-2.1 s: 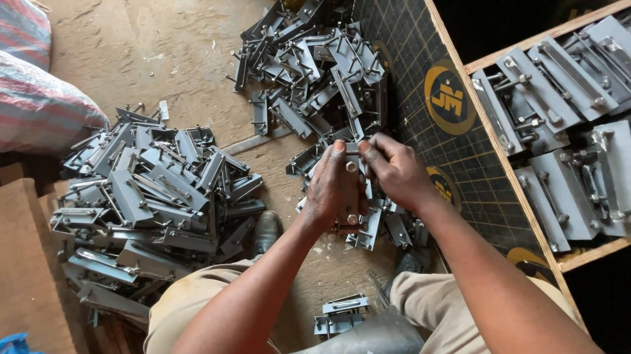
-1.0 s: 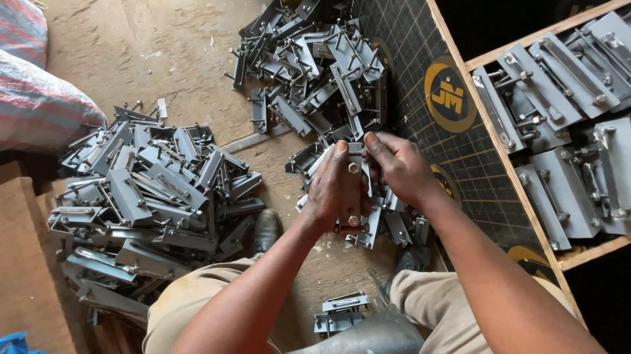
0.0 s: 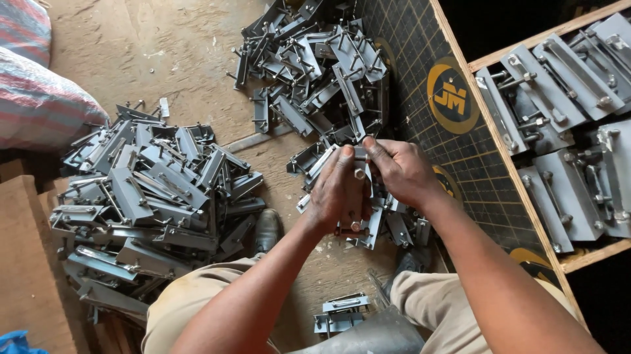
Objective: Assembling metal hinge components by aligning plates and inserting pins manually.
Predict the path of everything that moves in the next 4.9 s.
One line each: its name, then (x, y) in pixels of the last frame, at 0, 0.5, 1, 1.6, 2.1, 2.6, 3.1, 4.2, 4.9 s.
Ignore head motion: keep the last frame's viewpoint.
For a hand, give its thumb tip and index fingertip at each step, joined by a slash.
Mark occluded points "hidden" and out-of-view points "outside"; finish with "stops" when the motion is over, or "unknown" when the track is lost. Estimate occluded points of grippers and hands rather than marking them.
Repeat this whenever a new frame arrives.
gray metal hinge assembly with bolts: (355, 193) (315, 166) (314, 168) (315, 167) (319, 170) (316, 169) (316, 168) (316, 170) (320, 171)
left hand: (343, 148)/(362, 156) (279, 124)/(309, 136) (276, 126)/(306, 133) (277, 129)/(310, 134) (284, 128)/(314, 135) (279, 129)/(310, 135) (279, 128)/(311, 135) (280, 129)/(312, 136) (284, 130)/(313, 136)
right hand: (369, 137)/(371, 171) (344, 185)/(348, 191) (340, 183)/(354, 206) (338, 195)/(346, 199) (336, 188)/(350, 202) (339, 186)/(359, 206) (335, 193)/(356, 205) (334, 194)/(345, 197) (337, 198)/(340, 189)

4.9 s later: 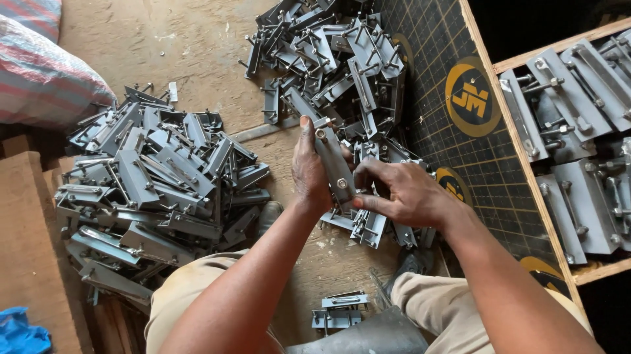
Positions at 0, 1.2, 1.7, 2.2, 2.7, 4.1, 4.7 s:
gray metal hinge assembly with bolts: (335, 165) (363, 187) (350, 182) (356, 179) (353, 180) (350, 178) (349, 177)
left hand: (301, 120)/(330, 129) (366, 141)/(379, 162) (373, 149)/(365, 160) (367, 158)/(349, 135) (382, 153)/(354, 137) (372, 156)/(352, 146) (369, 156)/(349, 143)
right hand: (352, 193)/(353, 185) (382, 143)/(385, 165) (399, 133)/(393, 151) (382, 145)/(390, 163) (389, 136)/(388, 170) (380, 146)/(381, 163) (382, 142)/(380, 157)

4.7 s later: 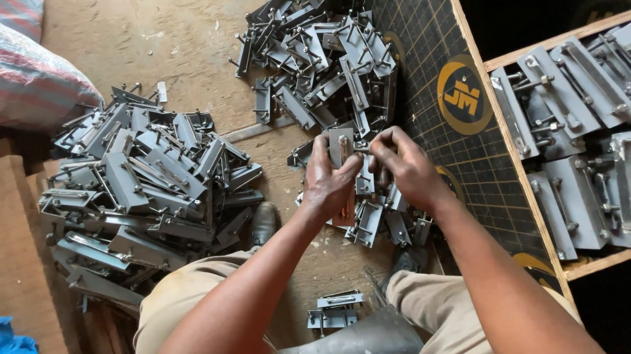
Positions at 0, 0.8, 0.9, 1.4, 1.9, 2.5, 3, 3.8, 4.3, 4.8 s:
gray metal hinge assembly with bolts: (342, 177) (343, 179) (344, 179) (346, 181) (347, 180) (346, 180) (321, 167) (326, 169) stops
left hand: (362, 156)/(341, 143) (363, 161)/(347, 143) (362, 162)/(347, 144) (363, 163)/(348, 144) (364, 163)/(348, 143) (366, 161)/(349, 142) (334, 141)/(312, 140) (345, 137)/(328, 144) stops
right hand: (375, 141)/(373, 156) (370, 147)/(373, 165) (370, 141)/(371, 167) (378, 137)/(372, 167) (373, 144)/(370, 157) (373, 148)/(368, 157) (354, 175)/(358, 180) (355, 173)/(360, 183) (356, 171)/(372, 194) (356, 166)/(373, 194)

